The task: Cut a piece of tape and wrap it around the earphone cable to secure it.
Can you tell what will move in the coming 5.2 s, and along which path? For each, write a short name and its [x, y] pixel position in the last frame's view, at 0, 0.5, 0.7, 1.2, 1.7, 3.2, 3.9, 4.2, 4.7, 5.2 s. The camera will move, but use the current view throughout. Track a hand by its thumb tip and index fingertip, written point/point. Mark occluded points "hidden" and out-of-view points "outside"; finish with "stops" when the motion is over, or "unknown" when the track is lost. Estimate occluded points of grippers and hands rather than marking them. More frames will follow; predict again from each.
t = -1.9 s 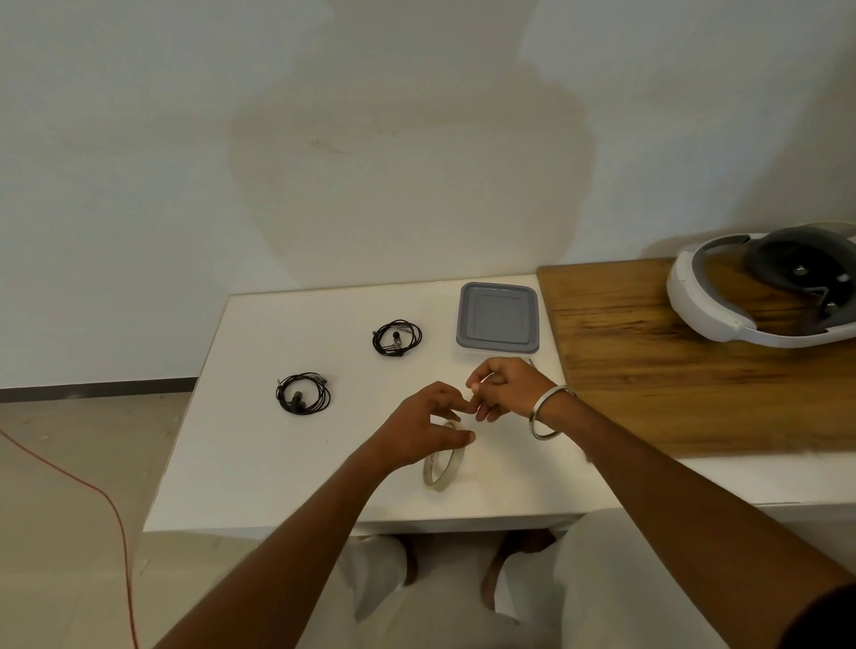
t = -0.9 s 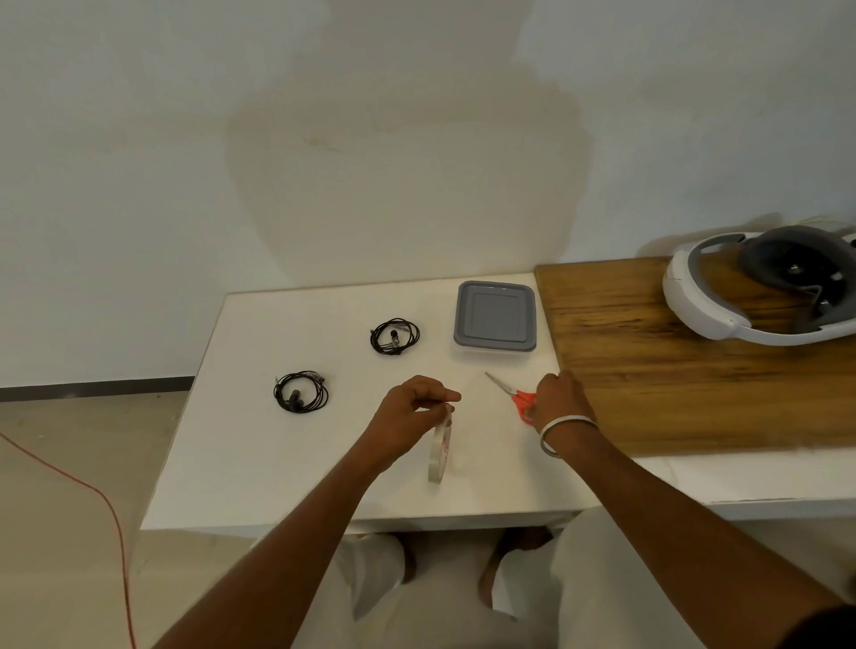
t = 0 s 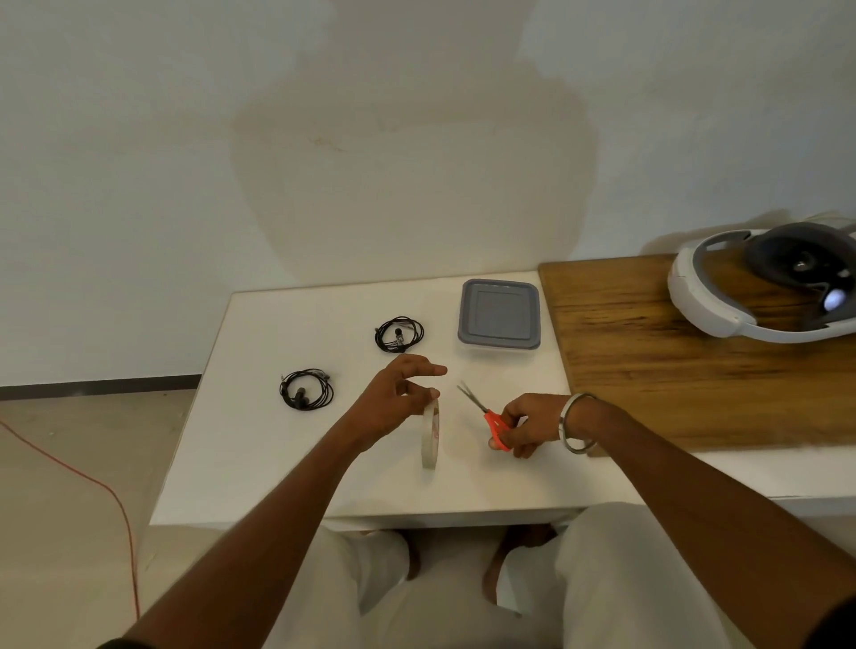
roll of clear tape: [431, 434] [425, 442] [428, 440] [428, 443] [435, 449] [430, 446] [439, 441] [441, 431] [451, 432] [473, 448]
orange-handled scissors: [490, 418] [476, 417] [474, 415] [472, 417] [472, 416] [516, 402] [511, 389] stops
left hand: [436, 393]/[445, 373] [440, 410]/[455, 382] [438, 408]/[458, 382] [443, 418]/[461, 384] [444, 405]/[460, 382] [444, 415]/[453, 374] [441, 396]/[439, 358] [442, 394]/[439, 357] [446, 398]/[435, 365] [471, 409]/[458, 375]
right hand: [487, 443]/[499, 438] [482, 432]/[490, 430] [482, 429]/[490, 429] [479, 429]/[487, 425] [480, 428]/[486, 424] [521, 405]/[545, 399] [426, 437]/[449, 439] [446, 405]/[459, 406] [468, 417]/[465, 413] [480, 431]/[490, 432]

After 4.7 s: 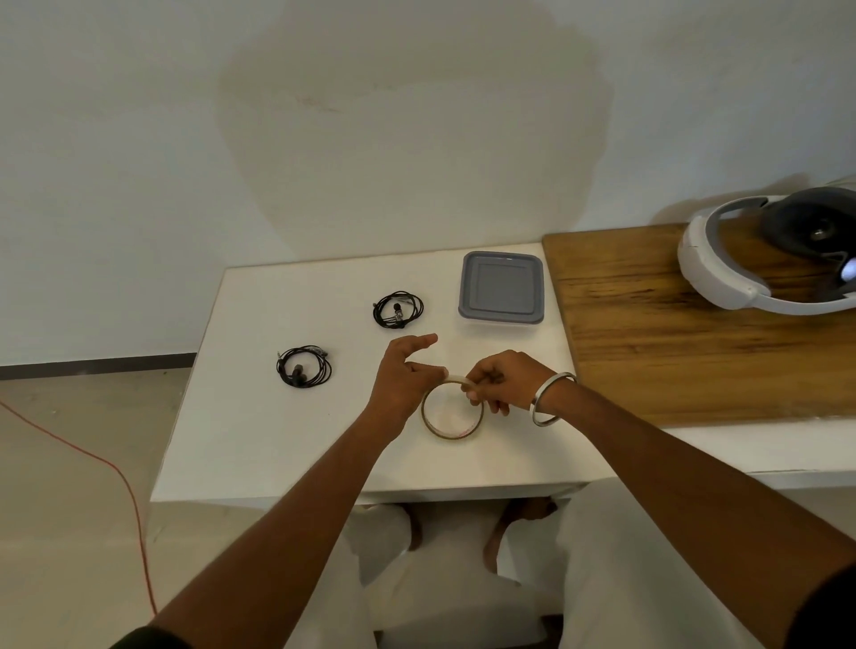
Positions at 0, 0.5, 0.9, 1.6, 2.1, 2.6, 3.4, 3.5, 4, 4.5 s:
roll of clear tape: [452, 408] [475, 424] [506, 391] [508, 386] stops
left hand: [448, 374]/[436, 341] [473, 385]/[460, 350] [486, 369]/[474, 331] [451, 398]/[447, 358] [435, 390]/[440, 359] [419, 391]/[436, 366] [407, 403]/[425, 383] [402, 404]/[419, 386] [286, 381]/[296, 361] [294, 363]/[281, 376]
right hand: [469, 394]/[467, 389] [482, 407]/[492, 408] [491, 372]/[494, 364] [482, 412]/[482, 385] [462, 380]/[472, 366] [437, 343]/[428, 349] [415, 363]/[413, 370] [408, 366]/[406, 372] [394, 359]/[396, 362] [396, 355]/[397, 358]

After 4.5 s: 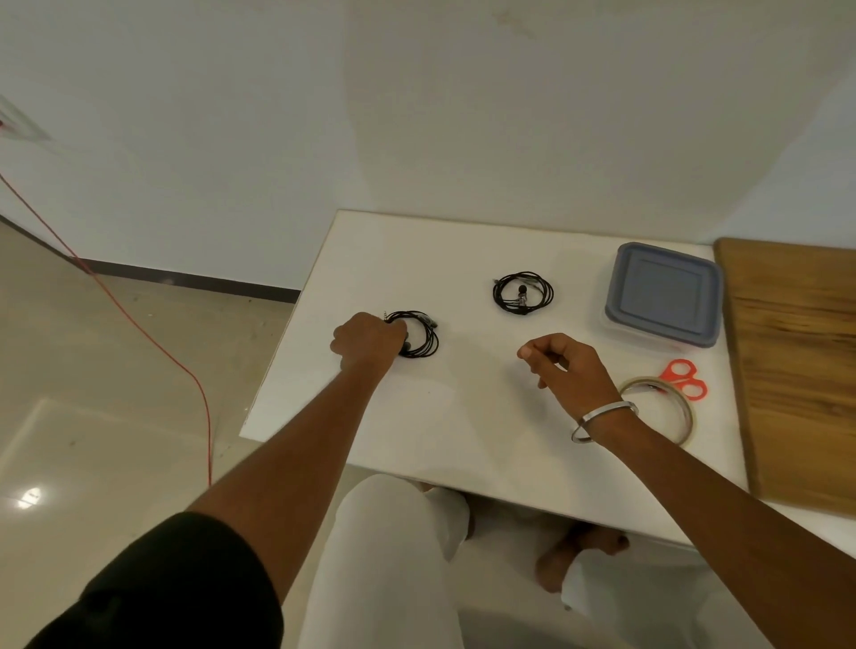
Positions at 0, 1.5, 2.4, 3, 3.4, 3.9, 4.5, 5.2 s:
coiled black earphones: [411, 335] [421, 345] [430, 350] [467, 364] [485, 365] [500, 378] stops
left hand: [398, 328]/[382, 338] [392, 339]/[399, 335] [429, 333]/[425, 329] [461, 347]/[467, 342] [486, 345]/[485, 323] [506, 356]/[500, 331] [504, 360]/[492, 330] [504, 362]/[493, 336]
right hand: [524, 348]/[522, 350] [518, 356]/[518, 360] [518, 352]/[517, 357] [500, 354]/[487, 359] [522, 350]/[511, 351] [526, 352]/[519, 356] [541, 356]/[538, 362] [518, 362]/[514, 368]

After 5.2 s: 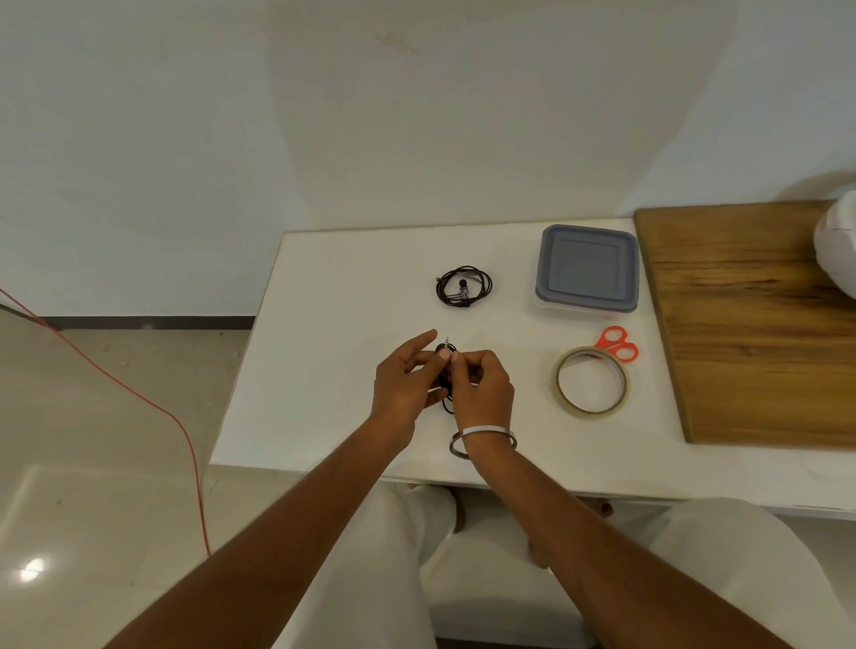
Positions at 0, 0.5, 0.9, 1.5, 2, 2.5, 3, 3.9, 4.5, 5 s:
coiled black earphones: [448, 373] [450, 376] [453, 377] [458, 380] [459, 380] [466, 375] [466, 372] [452, 374] [425, 373] [402, 393]
left hand: [446, 353]/[436, 331] [440, 356]/[435, 335] [449, 353]/[440, 335] [452, 356]/[445, 338] [455, 360]/[446, 344] [446, 366]/[453, 351] [450, 374]/[455, 362] [435, 370]/[436, 355] [412, 376]/[401, 365] [376, 389]/[376, 379]
right hand: [459, 352]/[457, 358] [452, 354]/[449, 364] [465, 363]/[476, 342] [456, 369]/[472, 348] [446, 376]/[466, 351] [458, 371]/[473, 341] [458, 365]/[472, 336] [449, 370]/[446, 355] [413, 384]/[421, 353] [492, 370]/[476, 349]

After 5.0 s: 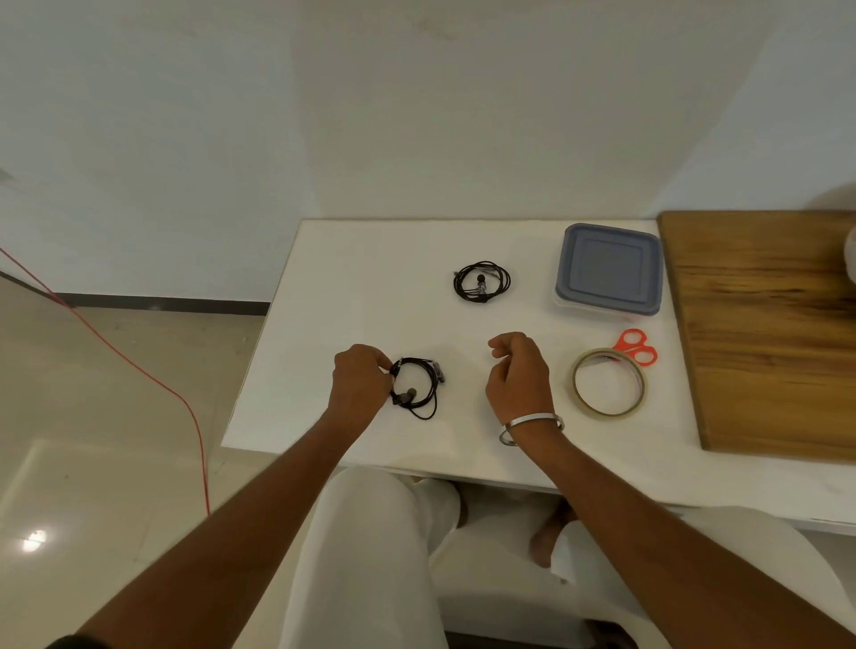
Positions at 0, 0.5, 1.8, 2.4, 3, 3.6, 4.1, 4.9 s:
roll of clear tape: [607, 384] [607, 384] [611, 377] [577, 363] [556, 399] [546, 400] [541, 400] [539, 409]
orange-handled scissors: [627, 351] [627, 351] [627, 351] [627, 351] [627, 351] [627, 351] [616, 352] [597, 365]
left hand: [389, 380]/[389, 370] [384, 375]/[383, 364] [573, 370]/[570, 366] [562, 343]/[562, 343] [537, 339]/[551, 337] [553, 352]/[555, 341] [551, 358]/[558, 338] [567, 376]/[572, 337]
right hand: [507, 367]/[492, 345] [544, 364]/[528, 348] [585, 386]/[593, 384] [573, 355]/[575, 356] [563, 351]/[557, 370] [574, 349]/[550, 370] [630, 362]/[628, 331] [603, 374]/[616, 362]

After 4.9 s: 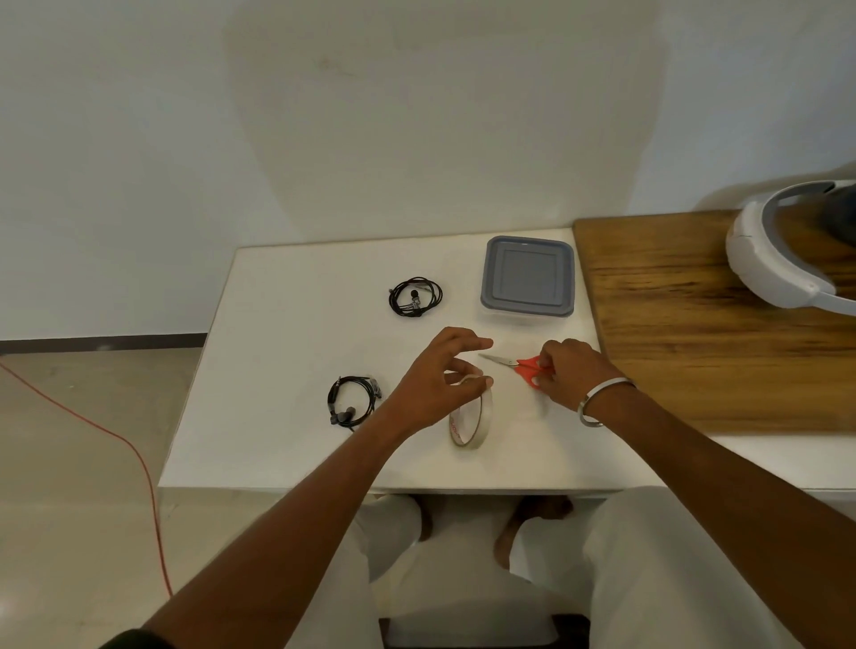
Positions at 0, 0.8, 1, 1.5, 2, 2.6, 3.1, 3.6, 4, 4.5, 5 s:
roll of clear tape: [468, 413] [455, 405] [450, 407] [448, 415] [447, 415] [452, 419] [481, 416] [511, 431] stops
orange-handled scissors: [523, 367] [512, 395] [506, 395] [494, 389] [494, 387] [543, 370] stops
left hand: [490, 380]/[493, 343] [460, 366]/[473, 333] [459, 368]/[471, 335] [458, 379]/[480, 344] [461, 379]/[482, 341] [471, 382]/[479, 331] [478, 375]/[474, 326] [489, 392]/[478, 349] [491, 396]/[481, 349] [493, 394]/[436, 344] [456, 367]/[458, 329]
right hand: [532, 375]/[544, 362] [520, 419]/[521, 414] [514, 412]/[516, 413] [501, 405]/[506, 408] [504, 399]/[515, 408] [553, 378]/[572, 368] [494, 395]/[488, 388] [518, 401]/[515, 398] [520, 410]/[525, 401] [520, 412]/[522, 399] [490, 340]/[488, 339]

